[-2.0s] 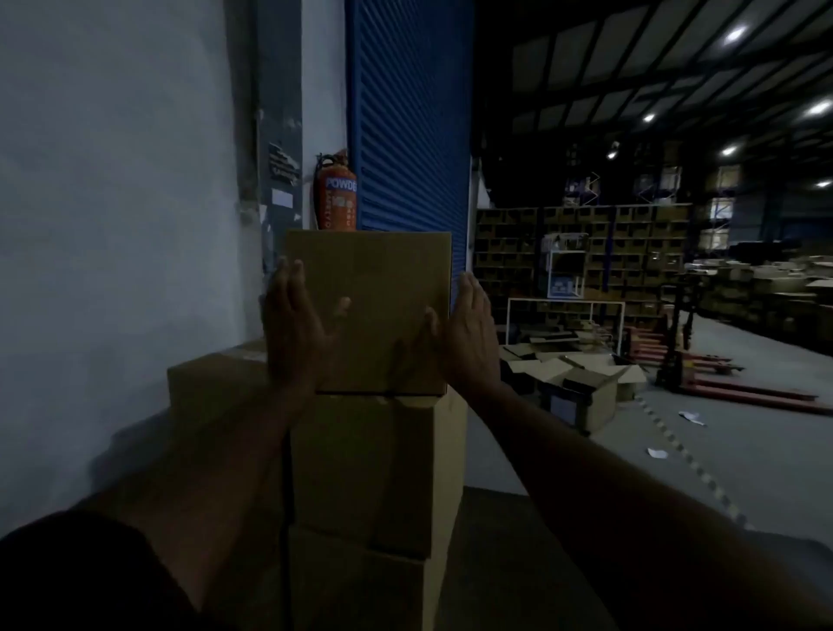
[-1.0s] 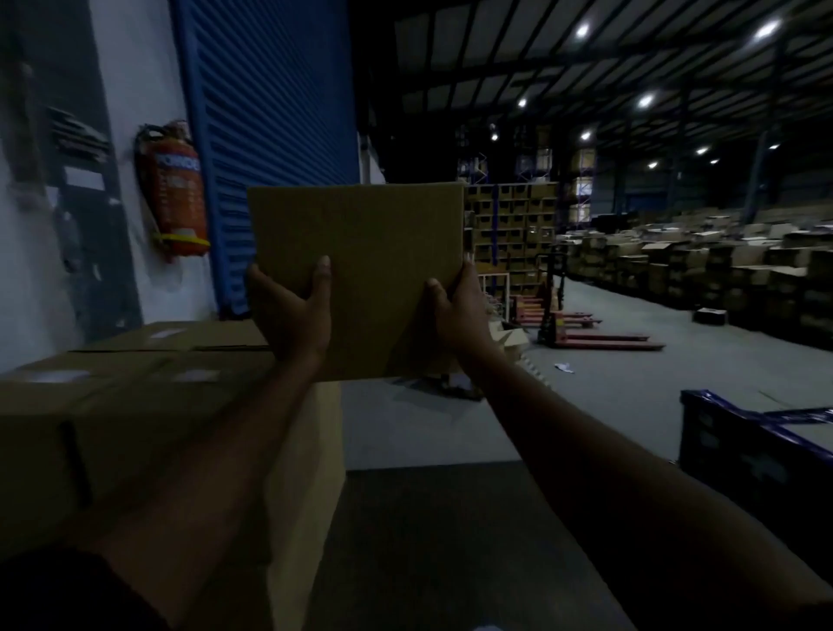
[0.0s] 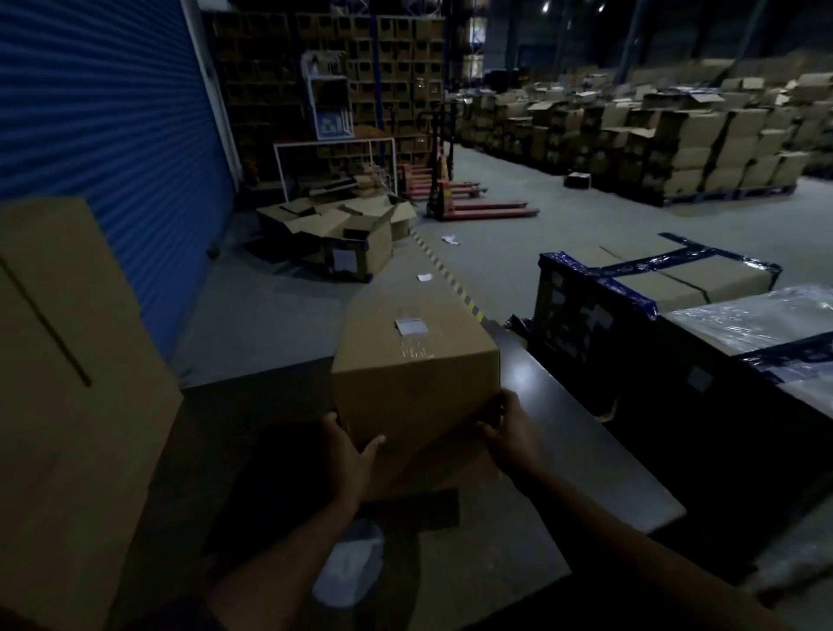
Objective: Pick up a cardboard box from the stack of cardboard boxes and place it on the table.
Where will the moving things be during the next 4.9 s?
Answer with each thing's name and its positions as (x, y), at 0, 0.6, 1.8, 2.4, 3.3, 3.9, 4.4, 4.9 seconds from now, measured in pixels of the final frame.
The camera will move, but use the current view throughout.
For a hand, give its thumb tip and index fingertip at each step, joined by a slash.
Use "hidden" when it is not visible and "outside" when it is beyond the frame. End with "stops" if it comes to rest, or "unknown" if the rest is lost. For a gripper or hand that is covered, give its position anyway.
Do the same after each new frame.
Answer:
brown cardboard box: (415, 384) (422, 392) (424, 379) (425, 378) (426, 379) (426, 378) (430, 376) (440, 378)
white barcode label: (411, 327) (423, 348) (420, 350) (421, 352) (420, 352) (420, 350) (421, 353) (428, 350)
left hand: (382, 439)/(340, 417) (354, 349)/(343, 349) (417, 354)/(370, 323) (417, 357)/(371, 325) (416, 355)/(370, 325) (416, 355)/(371, 325) (407, 364)/(361, 344) (436, 351)/(390, 315)
right hand: (482, 429)/(489, 398) (467, 388)/(502, 387) (442, 354)/(445, 334) (435, 353)/(436, 339) (436, 358)/(436, 344) (439, 359)/(441, 344) (445, 378)/(445, 351) (442, 355)/(448, 346)

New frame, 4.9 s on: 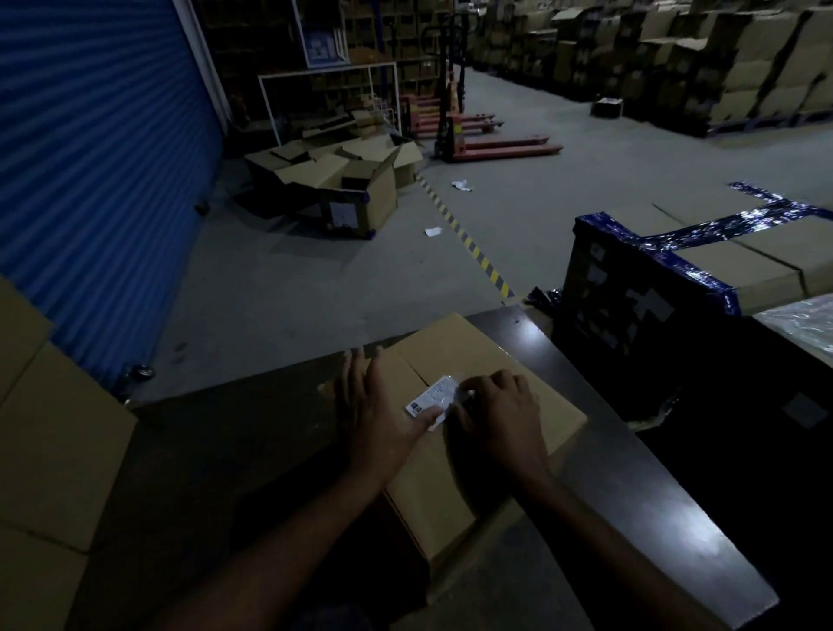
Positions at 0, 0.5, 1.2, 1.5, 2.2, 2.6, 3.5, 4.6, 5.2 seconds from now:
brown cardboard box: (449, 442) (454, 440) (444, 444) (440, 446) (439, 448) (431, 447) (436, 455) (437, 449) (443, 455)
white barcode label: (432, 399) (436, 401) (427, 406) (423, 406) (419, 408) (421, 410) (426, 420) (428, 412) (423, 418)
left hand: (444, 406)/(377, 348) (443, 408)/(385, 346) (433, 412)/(371, 353) (431, 411)/(367, 353) (430, 411)/(364, 356) (423, 414)/(354, 371) (428, 417)/(353, 363) (428, 412)/(398, 332) (427, 432)/(351, 361)
right hand: (452, 406)/(461, 387) (449, 404)/(461, 388) (443, 410)/(450, 390) (436, 410)/(443, 389) (438, 408)/(442, 392) (444, 427)/(454, 417) (433, 408)/(443, 389) (440, 435)/(446, 417) (436, 438)/(433, 398)

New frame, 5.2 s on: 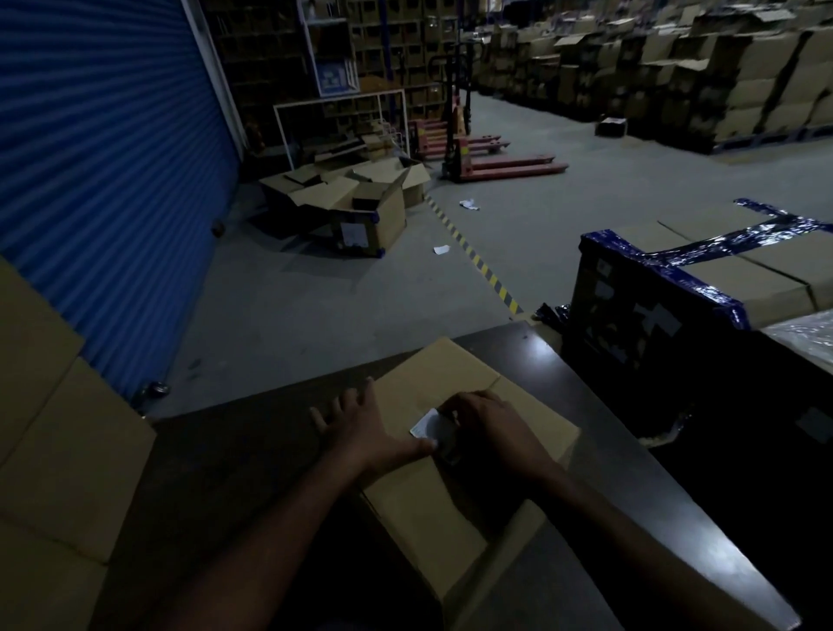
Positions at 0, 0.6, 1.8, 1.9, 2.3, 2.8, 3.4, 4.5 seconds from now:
brown cardboard box: (453, 466) (451, 466) (449, 469) (445, 471) (443, 475) (446, 471) (445, 470) (432, 454)
white barcode label: (433, 429) (432, 429) (439, 432) (442, 432) (447, 431) (448, 432) (445, 431) (594, 533)
left hand: (437, 443)/(364, 375) (440, 432)/(365, 375) (439, 430)/(359, 379) (436, 434)/(355, 390) (454, 438)/(377, 382) (453, 439)/(376, 384) (443, 427)/(381, 385) (555, 487)/(551, 474)
right hand: (446, 449)/(443, 410) (435, 443)/(443, 407) (466, 452)/(468, 438) (470, 444)/(471, 428) (467, 443)/(473, 422) (469, 431)/(479, 415) (453, 420)/(468, 417) (616, 551)/(618, 543)

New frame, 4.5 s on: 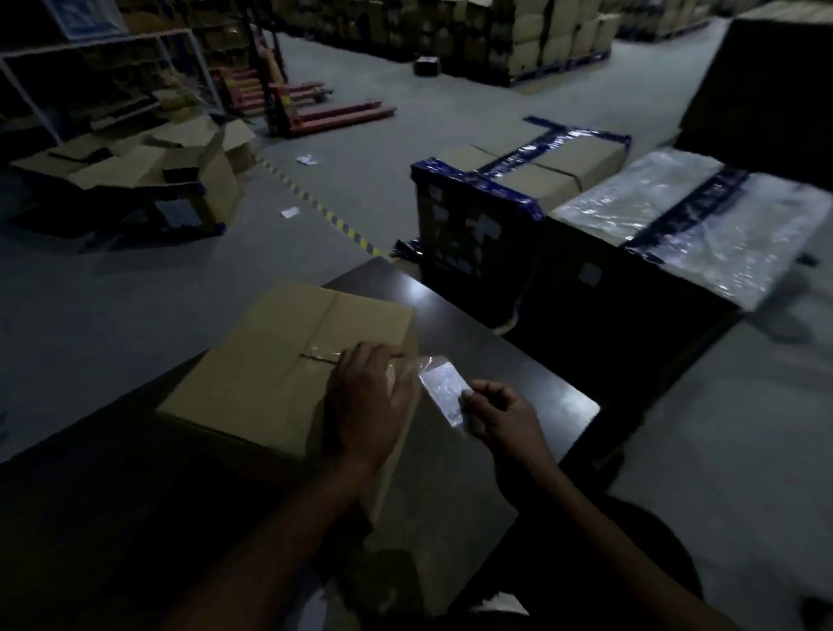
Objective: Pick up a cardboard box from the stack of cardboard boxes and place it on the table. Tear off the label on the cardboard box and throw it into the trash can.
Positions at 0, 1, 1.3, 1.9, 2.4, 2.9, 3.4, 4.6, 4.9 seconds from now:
brown cardboard box: (297, 384) (415, 409) (415, 409) (415, 409) (299, 396) (299, 355) (334, 302) (352, 268) (352, 268)
white barcode label: (445, 392) (676, 568) hidden hidden hidden hidden hidden hidden hidden
left hand: (405, 366)/(402, 358) (669, 555)/(658, 524) (661, 523)/(647, 495) (517, 376)/(495, 350) (368, 425)/(323, 393) (272, 396)/(197, 365) (323, 310)/(258, 287) (253, 287)/(200, 285) (21, 400)/outside
right hand: (462, 396)/(464, 391) (681, 578)/(679, 591) (675, 558)/(671, 564) (505, 387)/(507, 388) (357, 345)/(359, 331) (350, 335)/(363, 319) (382, 263)/(393, 240) (272, 294)/(261, 265) (81, 403)/(60, 363)

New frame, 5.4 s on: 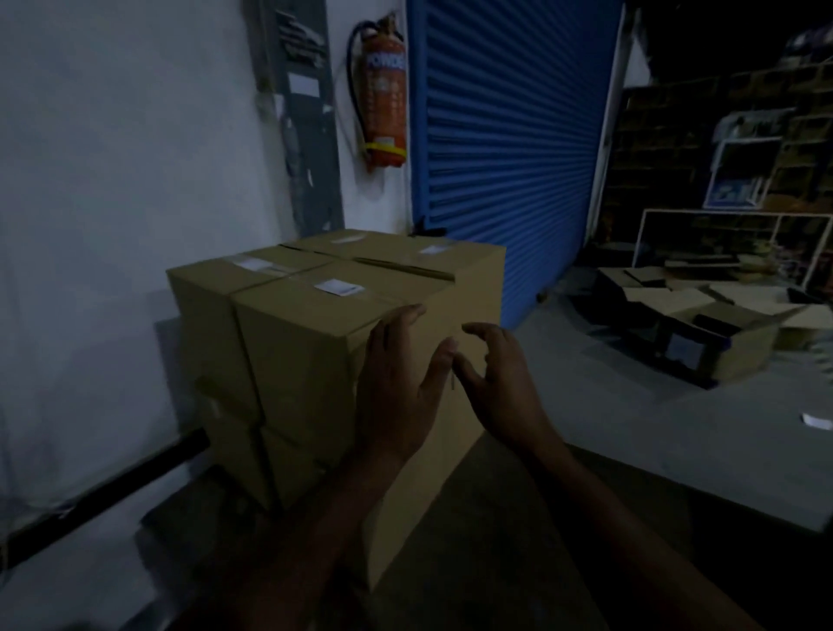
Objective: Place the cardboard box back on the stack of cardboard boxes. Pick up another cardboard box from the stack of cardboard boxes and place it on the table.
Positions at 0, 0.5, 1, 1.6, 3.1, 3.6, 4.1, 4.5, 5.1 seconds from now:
brown cardboard box: (328, 364) (350, 369) (361, 374) (411, 348) outside outside outside outside outside
left hand: (448, 337)/(422, 307) (290, 299)/(265, 284) (270, 295)/(251, 294) (307, 304)/(279, 290) outside/(769, 598) outside outside outside outside
right hand: (451, 354)/(465, 326) (329, 339)/(349, 331) (357, 334)/(395, 318) (498, 360)/(526, 316) outside outside outside outside outside

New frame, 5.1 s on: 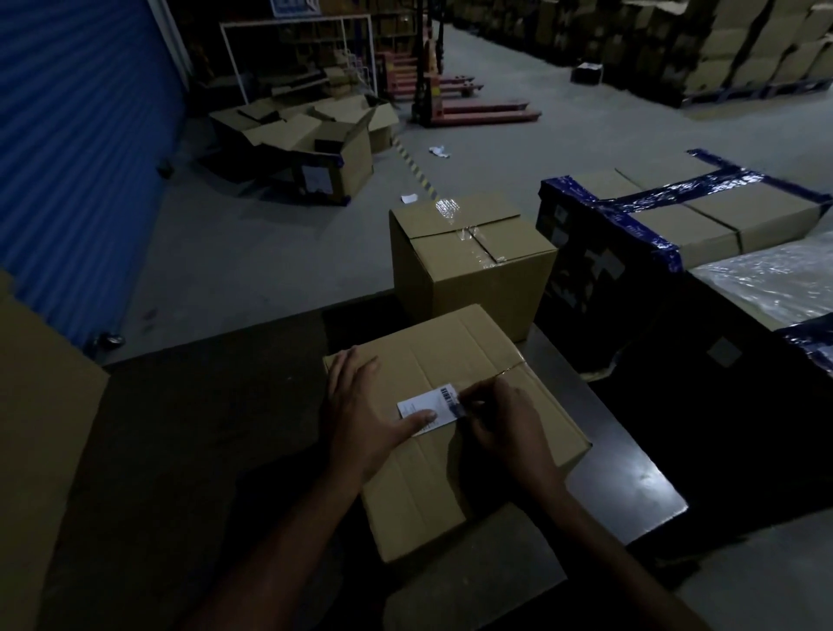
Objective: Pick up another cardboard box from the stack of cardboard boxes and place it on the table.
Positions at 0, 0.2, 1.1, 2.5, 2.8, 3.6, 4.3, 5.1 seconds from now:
brown cardboard box: (449, 429) (450, 432) (454, 440) (449, 427) (428, 438) (401, 441) stops
left hand: (432, 408)/(377, 354) (432, 409)/(376, 354) (428, 411)/(376, 354) (416, 385)/(379, 360) (402, 387)/(339, 326) (410, 411)/(337, 341) (404, 409)/(338, 343) (392, 396)/(334, 345)
right hand: (463, 411)/(464, 396) (468, 413)/(466, 400) (470, 410)/(468, 399) (461, 427)/(465, 412) (452, 413)/(450, 403) (415, 415)/(418, 395) (410, 408)/(413, 393) (443, 434)/(447, 420)

